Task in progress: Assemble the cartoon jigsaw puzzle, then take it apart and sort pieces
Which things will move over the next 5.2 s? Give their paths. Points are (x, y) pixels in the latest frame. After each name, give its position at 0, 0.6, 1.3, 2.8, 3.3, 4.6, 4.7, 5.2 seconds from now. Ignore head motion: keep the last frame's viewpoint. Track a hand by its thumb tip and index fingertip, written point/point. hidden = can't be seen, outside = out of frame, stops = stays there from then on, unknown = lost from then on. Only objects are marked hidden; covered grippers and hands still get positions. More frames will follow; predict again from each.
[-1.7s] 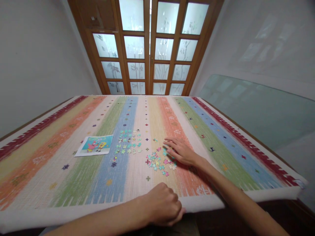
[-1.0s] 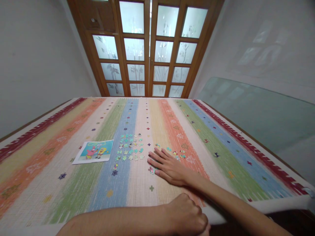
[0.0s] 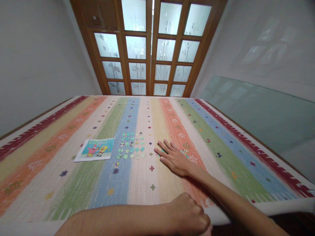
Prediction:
pile of colorful puzzle pieces: (176, 154) (179, 152) (180, 152) (181, 154) (181, 154) (198, 140) stops
right hand: (160, 160)/(153, 151) (165, 159)/(158, 150) (170, 162)/(163, 152) (176, 166)/(169, 153) (177, 163)/(169, 154) (187, 140)/(184, 134) (189, 138)/(186, 132) (180, 154)/(176, 142)

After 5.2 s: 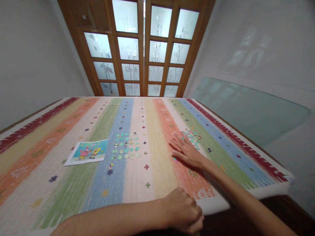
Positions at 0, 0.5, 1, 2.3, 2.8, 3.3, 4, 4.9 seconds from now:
left hand: (200, 220)/(190, 215) (199, 220)/(190, 215) (201, 222)/(188, 215) (198, 219)/(188, 214) (202, 223)/(189, 215) (202, 224)/(187, 214) (197, 220)/(187, 215) (130, 133)/(127, 140)
right hand: (174, 151)/(170, 140) (180, 142)/(179, 133) (182, 139)/(180, 133) (182, 140)/(180, 134) (182, 139)/(180, 134) (182, 138)/(180, 133) (184, 136)/(180, 132) (164, 144)/(159, 143)

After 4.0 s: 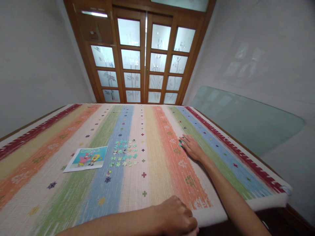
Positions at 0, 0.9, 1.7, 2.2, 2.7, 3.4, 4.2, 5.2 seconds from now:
pale turquoise puzzle piece: hidden hidden hidden hidden (135, 147) (151, 163) (153, 165) (153, 165)
left hand: (194, 232)/(184, 226) (130, 140)/(126, 147) (129, 148)/(130, 146) (130, 146)/(130, 146) (135, 148)/(137, 148) (149, 162)/(153, 156) (150, 170)/(156, 169) (152, 173)/(151, 175)
right hand: (182, 144)/(178, 139) (162, 151)/(157, 151) (162, 150)/(160, 151) (161, 151)/(159, 153) (161, 153)/(158, 153) (155, 166)/(153, 168) (158, 168)/(155, 170) (146, 148)/(141, 148)

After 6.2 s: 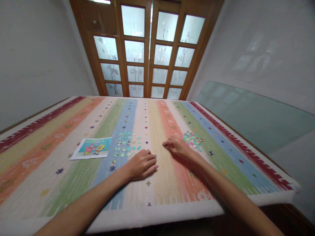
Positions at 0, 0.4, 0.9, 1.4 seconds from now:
dark and white patterned puzzle piece: (164, 146) (167, 148) (164, 153) (161, 157)
right hand: (167, 147)/(163, 148) (169, 148)/(166, 149) (166, 155)/(165, 154) (163, 158)/(161, 158)

